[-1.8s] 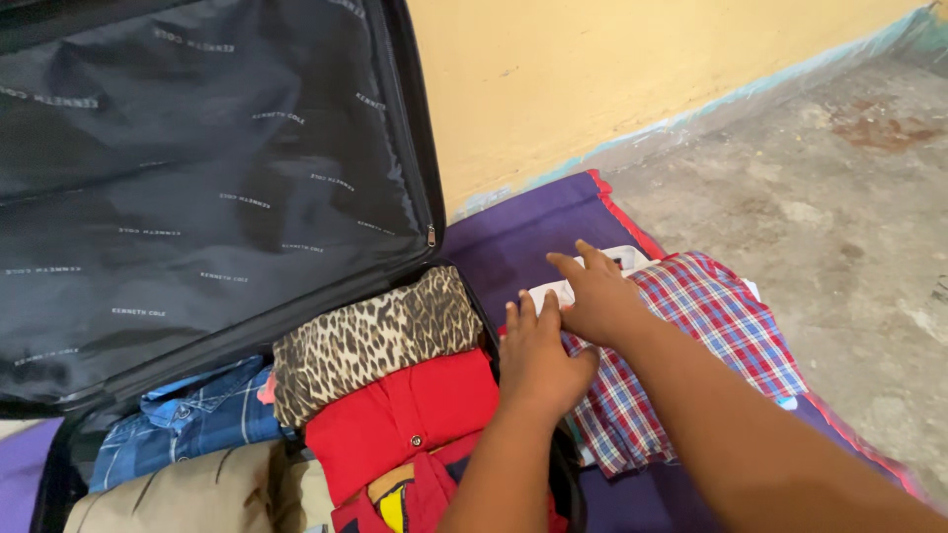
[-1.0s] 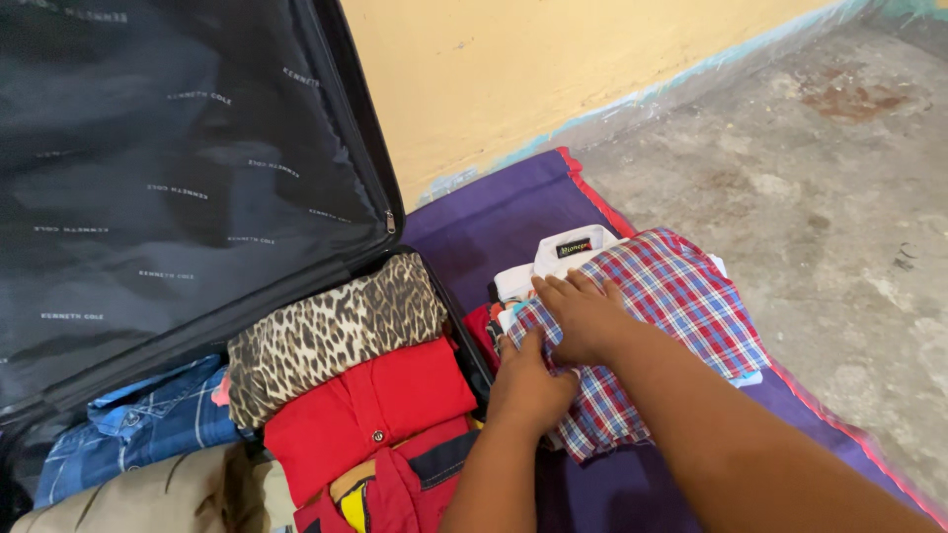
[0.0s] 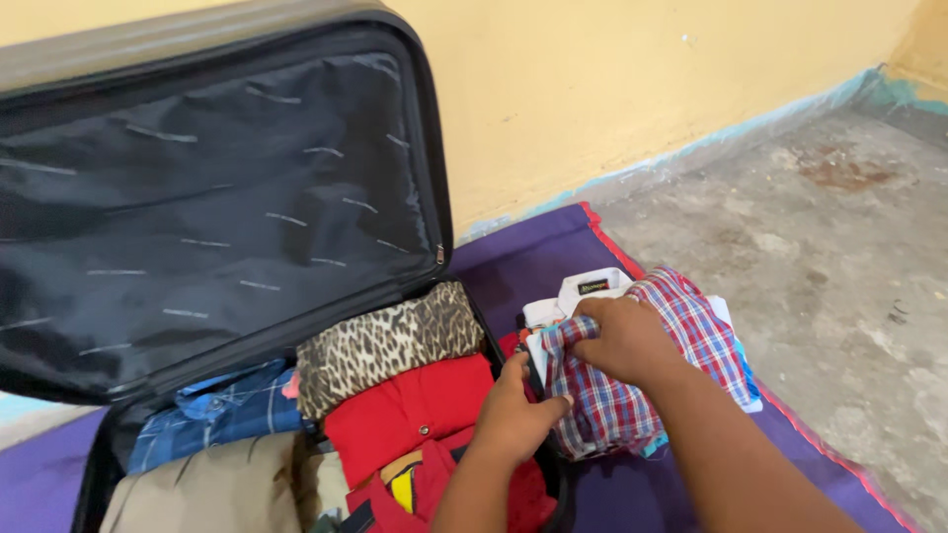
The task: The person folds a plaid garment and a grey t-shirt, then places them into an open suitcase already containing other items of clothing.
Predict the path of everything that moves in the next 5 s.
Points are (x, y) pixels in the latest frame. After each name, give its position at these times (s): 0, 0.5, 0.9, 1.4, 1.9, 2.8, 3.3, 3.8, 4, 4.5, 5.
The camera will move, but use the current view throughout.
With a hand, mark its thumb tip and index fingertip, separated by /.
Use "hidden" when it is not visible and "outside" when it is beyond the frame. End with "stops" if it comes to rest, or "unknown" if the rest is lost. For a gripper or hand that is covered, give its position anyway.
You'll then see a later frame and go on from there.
red and blue plaid shorts: (622, 388) (471, 426) outside outside outside outside (52, 530) (97, 519) outside outside (104, 466)
left hand: (570, 400)/(523, 349) (467, 407)/(468, 397) (179, 433)/(244, 416) (97, 447)/(147, 366) (34, 420)/(89, 354) outside outside (91, 392)/outside (134, 393)/(95, 279) (138, 430)/(98, 389) (76, 367)/(26, 382)
right hand: (577, 351)/(576, 318) (445, 342)/(438, 313) outside/(222, 431) (88, 364)/(131, 355) (23, 429)/(116, 272) outside/(77, 353) (262, 387)/(248, 341) (200, 381)/(175, 366) (184, 398)/(140, 380) (212, 415)/(215, 341) (241, 248)/(223, 210)

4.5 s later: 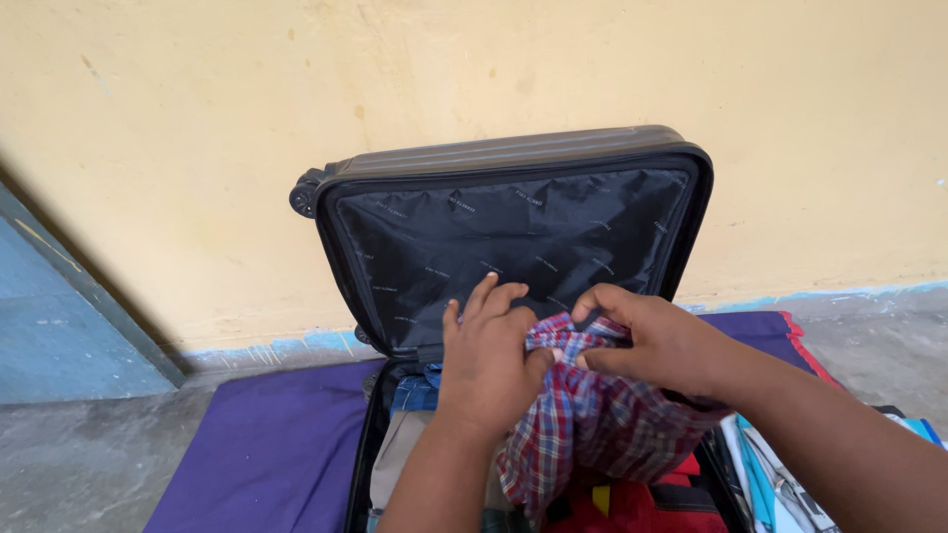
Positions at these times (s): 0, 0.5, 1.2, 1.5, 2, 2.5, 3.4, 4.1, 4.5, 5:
red and blue plaid shorts: (590, 412) (591, 364) (580, 398) (565, 400) (560, 398) (573, 398) (564, 404) (553, 410) (551, 412) (555, 420)
left hand: (549, 357)/(536, 328) (548, 314)/(510, 313) (513, 309)/(485, 326) (519, 308)/(516, 311) (538, 304)/(514, 291) (548, 324)/(528, 289) (530, 314)/(522, 315) (536, 316)/(550, 321) (525, 314)/(534, 316) (547, 330)/(550, 335)
right hand: (584, 363)/(578, 323) (642, 278)/(632, 255) (610, 344)/(570, 295) (589, 375)/(540, 315) (574, 331)/(545, 308) (571, 316)/(559, 303) (569, 310)/(588, 311) (608, 331)/(571, 285) (603, 340)/(598, 316) (568, 348)/(557, 338)

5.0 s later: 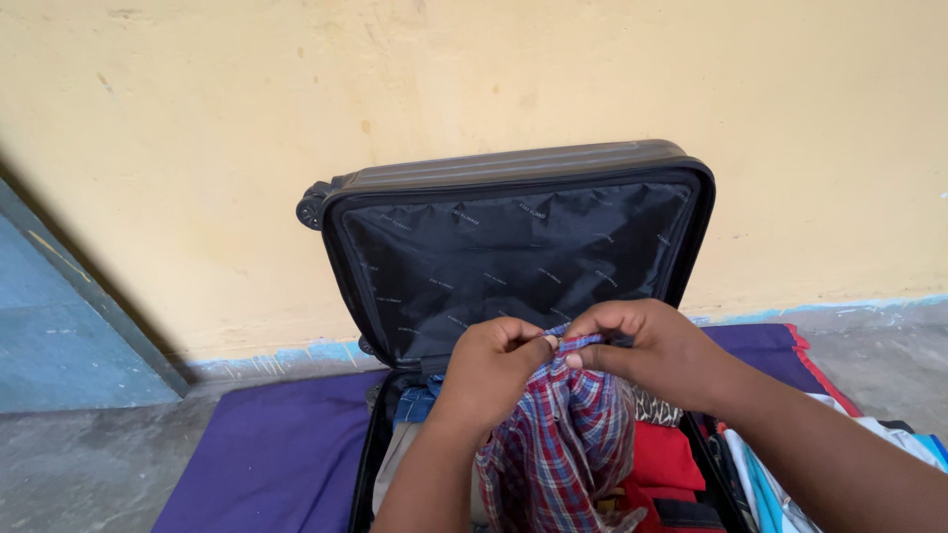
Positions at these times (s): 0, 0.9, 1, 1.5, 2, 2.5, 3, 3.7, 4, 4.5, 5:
red and blue plaid shorts: (560, 432) (563, 438) (566, 438) (573, 401) (559, 352) (585, 368) (595, 363) (572, 384) (570, 420) (572, 385) (575, 384)
left hand: (552, 342)/(554, 347) (554, 355)/(556, 362) (551, 357)/(551, 365) (496, 404)/(480, 374) (447, 313)/(420, 250) (464, 333)/(455, 323) (483, 340)/(470, 330) (431, 326)/(412, 314) (430, 318)/(403, 307) (442, 316)/(415, 328) (468, 316)/(456, 306)
right hand: (573, 360)/(562, 351) (603, 405)/(592, 390) (635, 415)/(624, 388) (677, 296)/(668, 277) (686, 271)/(701, 254) (695, 267)/(698, 253) (711, 255)/(715, 242) (674, 296)/(654, 300) (642, 348)/(624, 357) (704, 255)/(692, 237) (719, 252)/(708, 226)

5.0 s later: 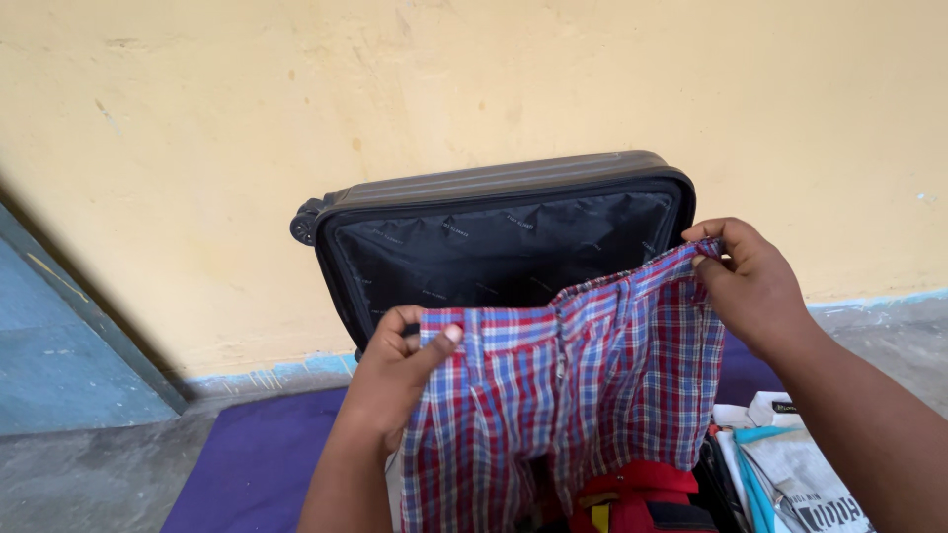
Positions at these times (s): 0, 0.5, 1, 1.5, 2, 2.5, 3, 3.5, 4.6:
red and blue plaid shorts: (563, 392) (574, 400) (581, 399) (588, 404) (573, 394) (558, 388) (559, 399) (555, 400) (561, 419)
left hand: (456, 329)/(445, 319) (491, 361)/(491, 365) (498, 394)/(506, 350) (487, 405)/(498, 359) (449, 353)/(447, 348) (414, 319)/(420, 302) (456, 330)/(434, 309) (409, 329)/(399, 332) (508, 319)/(498, 314)
right hand: (697, 261)/(686, 236) (703, 266)/(687, 244) (705, 269)/(684, 260) (709, 268)/(689, 263) (698, 270)/(679, 260) (693, 274)/(674, 254) (691, 267)/(681, 255) (678, 267)/(661, 256) (568, 316)/(560, 293)

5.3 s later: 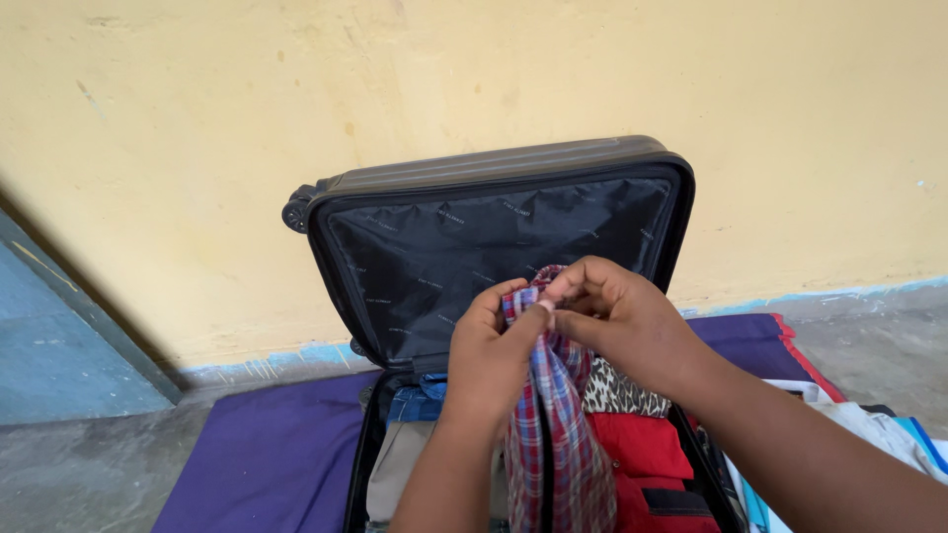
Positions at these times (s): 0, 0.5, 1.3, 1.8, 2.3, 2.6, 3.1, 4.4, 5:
red and blue plaid shorts: (552, 415) (513, 402) (537, 409) (552, 405) (589, 390) (562, 382) (536, 374) (562, 387) (550, 374)
left hand: (541, 305)/(533, 284) (446, 311)/(476, 275) (460, 317)/(487, 276) (454, 305)/(480, 265) (554, 383)/(545, 349) (538, 337)/(548, 335) (505, 312)/(521, 304) (410, 278)/(440, 285) (471, 326)/(458, 291)
right hand: (554, 320)/(548, 302) (570, 344)/(562, 265) (555, 358)/(539, 281) (567, 342)/(554, 315) (607, 279)/(599, 282) (605, 266)/(599, 259) (575, 403)/(552, 350) (624, 278)/(600, 274) (620, 263)/(602, 286)

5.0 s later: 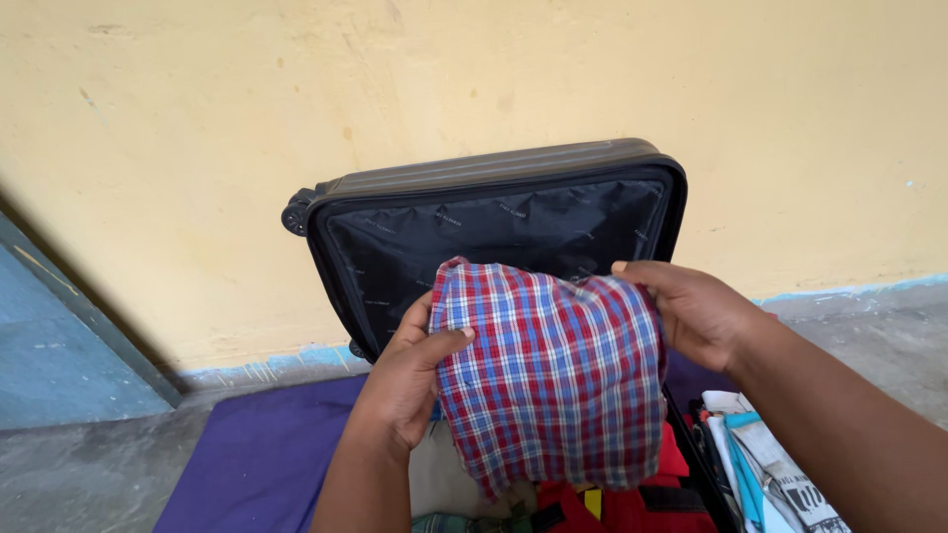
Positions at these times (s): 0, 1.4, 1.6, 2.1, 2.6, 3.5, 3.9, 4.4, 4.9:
red and blue plaid shorts: (548, 373) (543, 370) (557, 382) (567, 385) (600, 390) (555, 377) (557, 373) (590, 358) (584, 347)
left hand: (470, 326)/(457, 292) (480, 335)/(468, 297) (487, 369)/(474, 310) (493, 331)/(476, 324) (481, 297)/(481, 297) (455, 301)/(426, 265) (446, 302)/(461, 287) (512, 408)/(498, 294) (533, 410)/(478, 282)
right hand: (617, 263)/(600, 286) (590, 355)/(581, 290) (609, 366)/(598, 285) (615, 329)/(609, 314) (621, 255)/(609, 267) (616, 292)/(608, 271) (610, 286)/(622, 244) (637, 264)/(633, 239) (622, 267)/(603, 270)

